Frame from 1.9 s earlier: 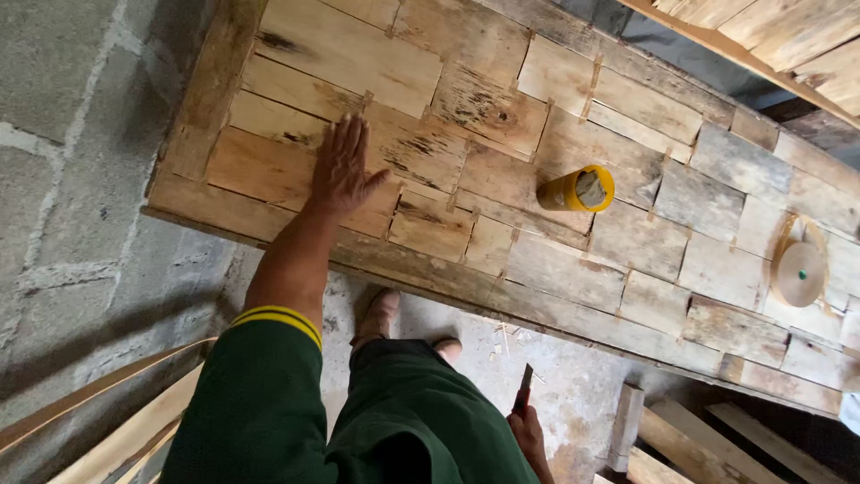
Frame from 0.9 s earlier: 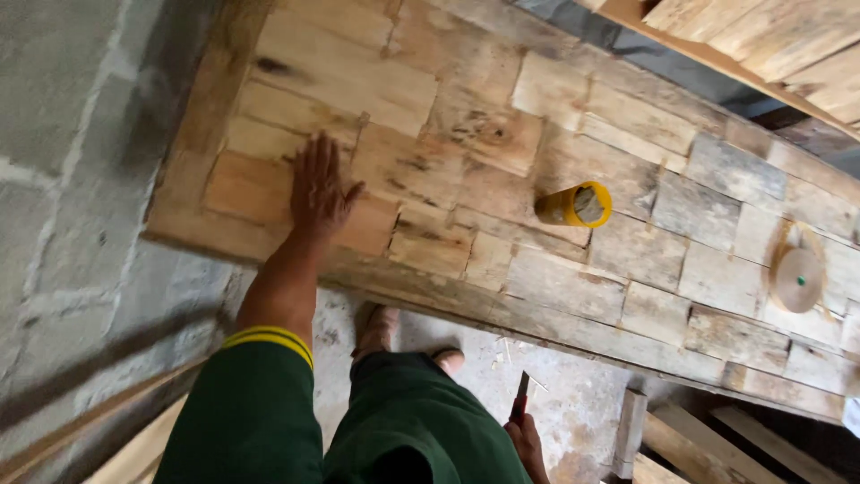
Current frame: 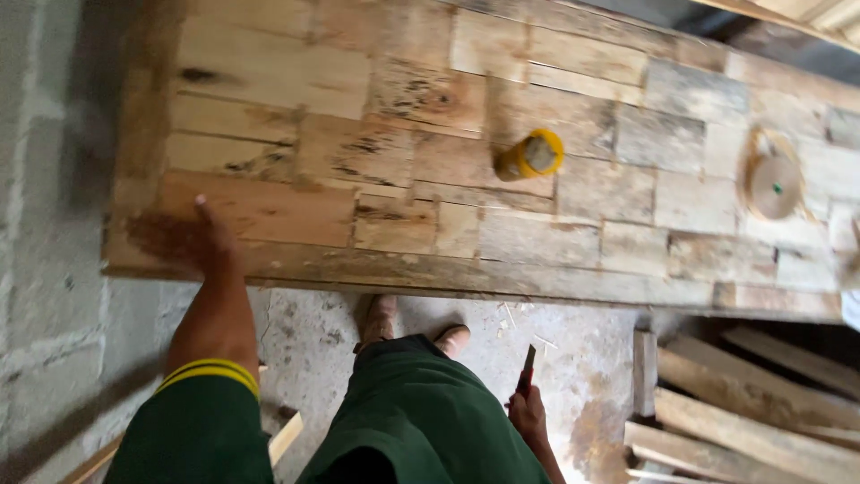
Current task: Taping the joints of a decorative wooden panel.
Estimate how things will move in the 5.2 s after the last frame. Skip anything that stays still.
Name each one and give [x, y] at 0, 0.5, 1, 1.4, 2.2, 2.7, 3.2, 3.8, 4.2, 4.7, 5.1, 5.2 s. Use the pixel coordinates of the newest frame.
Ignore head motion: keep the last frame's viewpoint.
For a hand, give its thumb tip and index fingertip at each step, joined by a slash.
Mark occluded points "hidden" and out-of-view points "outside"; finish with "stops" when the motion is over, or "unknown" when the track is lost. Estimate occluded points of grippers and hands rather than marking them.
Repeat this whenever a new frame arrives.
red utility knife: [525, 375] [603, 356] [732, 360] [786, 320] [810, 242] [797, 235] [787, 239] [791, 250] stops
roll of brown paper tape: [775, 187] [775, 187] [775, 187] [775, 187] [775, 187] [775, 187] [775, 187] [775, 187] [768, 196] [772, 196] [728, 217] [699, 222]
left hand: [201, 196]/[137, 210] [273, 203]/[219, 223] [516, 273]/[468, 240] [646, 285]/[638, 245] [644, 267]/[648, 242] [660, 259]/[657, 238] [581, 184]/[546, 175] [589, 250]/[580, 250] [610, 270]/[602, 273] [655, 267]/[643, 262] [672, 246]/[657, 243] [665, 233]/[646, 231]
right hand: [517, 393]/[517, 392] [568, 366]/[570, 358] [652, 359]/[665, 352] [703, 321]/[703, 320] [732, 258]/[745, 254] [722, 252]/[741, 246] [719, 254]/[743, 245] [750, 243]/[791, 226] [749, 230]/[783, 189] [749, 225]/[775, 196] [699, 250]/[728, 218] [675, 255]/[699, 224]

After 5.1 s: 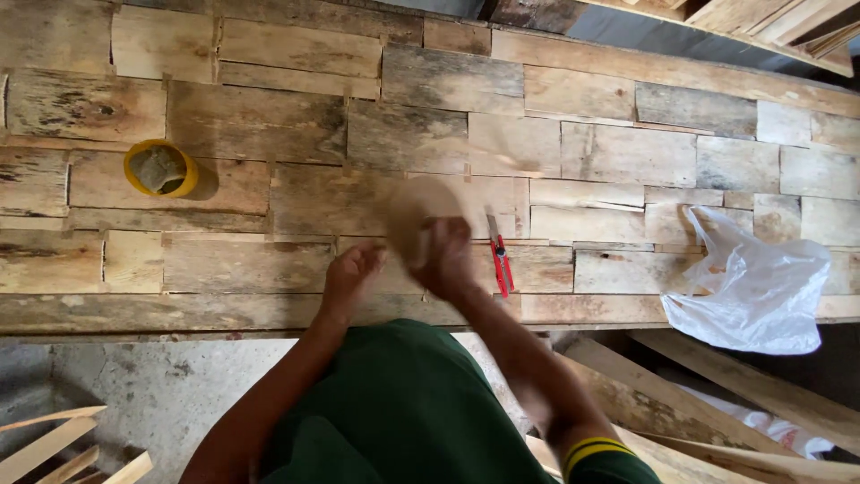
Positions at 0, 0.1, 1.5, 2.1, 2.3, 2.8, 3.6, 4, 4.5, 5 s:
red utility knife: [500, 259] [500, 259] [500, 259] [500, 259] [500, 259] [503, 249] [441, 244] [328, 248] [308, 248] [313, 249]
roll of brown paper tape: [422, 219] [385, 228] [242, 292] [241, 285] stops
left hand: [378, 256]/[378, 251] [360, 242]/[356, 239] [289, 253]/[278, 245] [297, 235]/[291, 233] [302, 237]/[297, 216] [283, 232]/[289, 230] [276, 238]/[285, 214] [282, 245]/[287, 218] [281, 248]/[284, 227] [287, 251]/[290, 241]
right hand: [407, 259]/[425, 219] [366, 269]/[384, 231] [317, 235]/[307, 234] [325, 219]/[321, 216] [327, 219]/[332, 217] [479, 239]/[500, 216] [450, 261]/[442, 241] [343, 256]/[352, 250] [324, 255]/[332, 249] [330, 257]/[339, 252]

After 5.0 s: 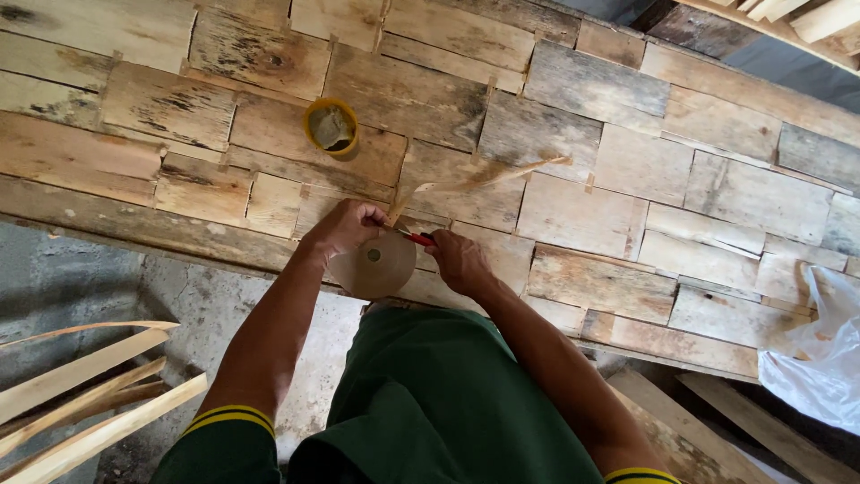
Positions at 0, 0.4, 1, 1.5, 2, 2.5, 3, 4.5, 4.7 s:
red utility knife: [421, 239] [458, 201] [458, 253] [471, 263] stops
strip of brown paper tape: hidden [471, 180] [463, 185] [398, 224] [382, 215] [357, 210] [339, 195] [331, 189] [343, 174]
left hand: [383, 234]/[387, 225] [381, 230]/[381, 230] [386, 205]/[388, 199] [394, 216]/[387, 194] [373, 201]/[372, 205] [311, 137]/[312, 145] [259, 102]/[257, 102] [284, 165]/[279, 164] [258, 131]/[220, 109]
right hand: [427, 249]/[435, 247] [468, 216]/[468, 213] [456, 267]/[468, 243] [404, 226]/[405, 218] [392, 224]/[384, 220] [390, 262]/[388, 253] [414, 279]/[408, 278] [373, 206]/[363, 203] [374, 189]/[372, 196]

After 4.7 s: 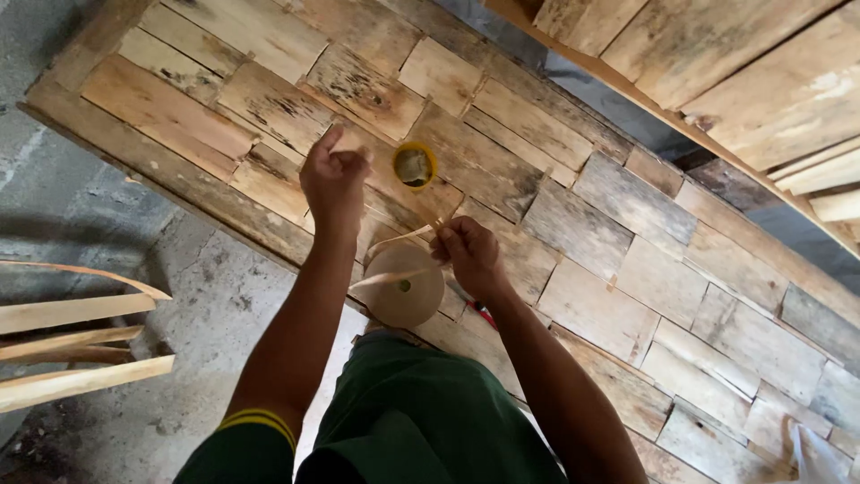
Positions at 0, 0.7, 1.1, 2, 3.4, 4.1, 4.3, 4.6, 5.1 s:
strip of brown paper tape: [423, 210] [396, 152] [420, 163] [423, 177] [457, 216] [422, 157] [423, 171] [416, 172] [429, 195]
left hand: [370, 155]/[345, 129] [346, 92]/[328, 80] [394, 160]/[377, 160] [420, 167]/[377, 161] [401, 155]/[361, 153] [378, 176]/[382, 167] [416, 179]/[390, 167] [425, 173]/[392, 166] [418, 172]/[393, 167]
right hand: [446, 229]/[440, 235] [432, 190]/[432, 203] [435, 180]/[433, 194] [431, 184]/[433, 198] [490, 252]/[488, 263] [432, 153]/[427, 161] [430, 179]/[427, 191] [427, 181]/[425, 195] [438, 199]/[440, 213]

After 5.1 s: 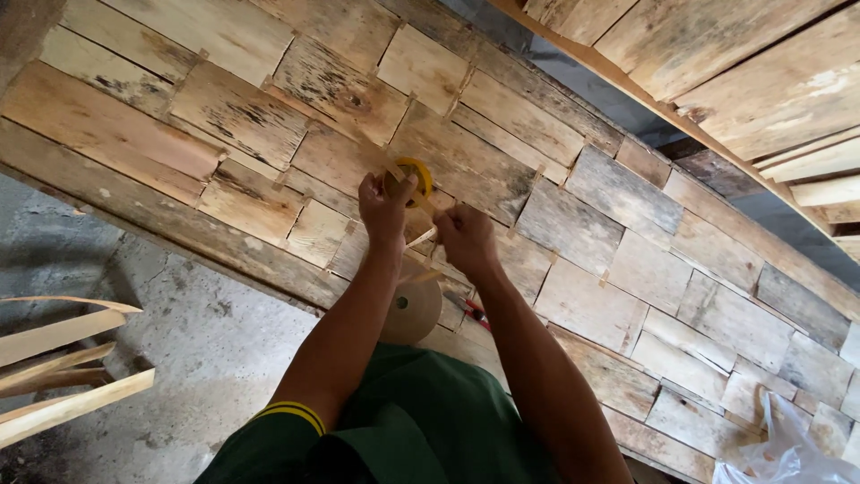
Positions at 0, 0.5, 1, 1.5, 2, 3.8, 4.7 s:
red utility knife: [477, 315] [477, 315] [477, 315] [477, 315] [477, 315] [459, 337] [652, 381]
strip of brown paper tape: [425, 204] [532, 266] [463, 245] [444, 276] [501, 340] outside [629, 329]
left hand: [411, 179]/[380, 170] [397, 169]/[362, 164] [391, 214]/[452, 226] [401, 206]/[389, 168] [432, 295]/[445, 317] outside/[260, 466] [632, 329]/[621, 337]
right hand: [438, 213]/[439, 226] [558, 285]/[552, 292] [489, 276]/[477, 271] [471, 330]/[462, 319] [525, 374]/[511, 362] [456, 342]/[464, 329] [653, 385]/[653, 373]

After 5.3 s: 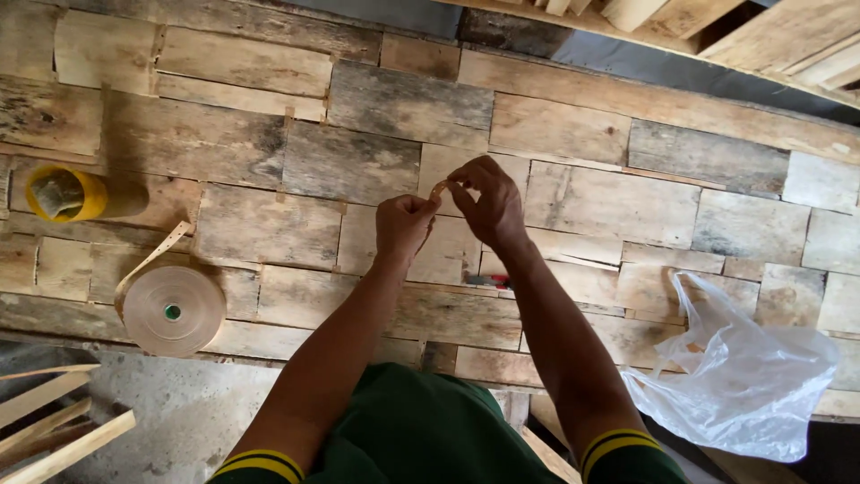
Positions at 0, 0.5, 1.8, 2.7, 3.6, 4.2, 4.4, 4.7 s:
red utility knife: [497, 281] [497, 281] [497, 281] [497, 281] [497, 281] [512, 287] [521, 246] [480, 146]
strip of brown paper tape: [438, 192] [409, 240] [426, 150] [428, 150] [419, 216] [421, 229] stops
left hand: [439, 196]/[434, 215] [440, 215]/[425, 189] [425, 156]/[427, 170] [426, 155]/[421, 174] [423, 154]/[424, 166] [425, 159]/[427, 167] stops
right hand: [451, 186]/[454, 177] [434, 209]/[438, 210] [430, 142]/[432, 140] [432, 138]/[442, 133] [460, 150]/[469, 148] [516, 290]/[517, 278] [519, 248]/[523, 243] [485, 150]/[491, 149]

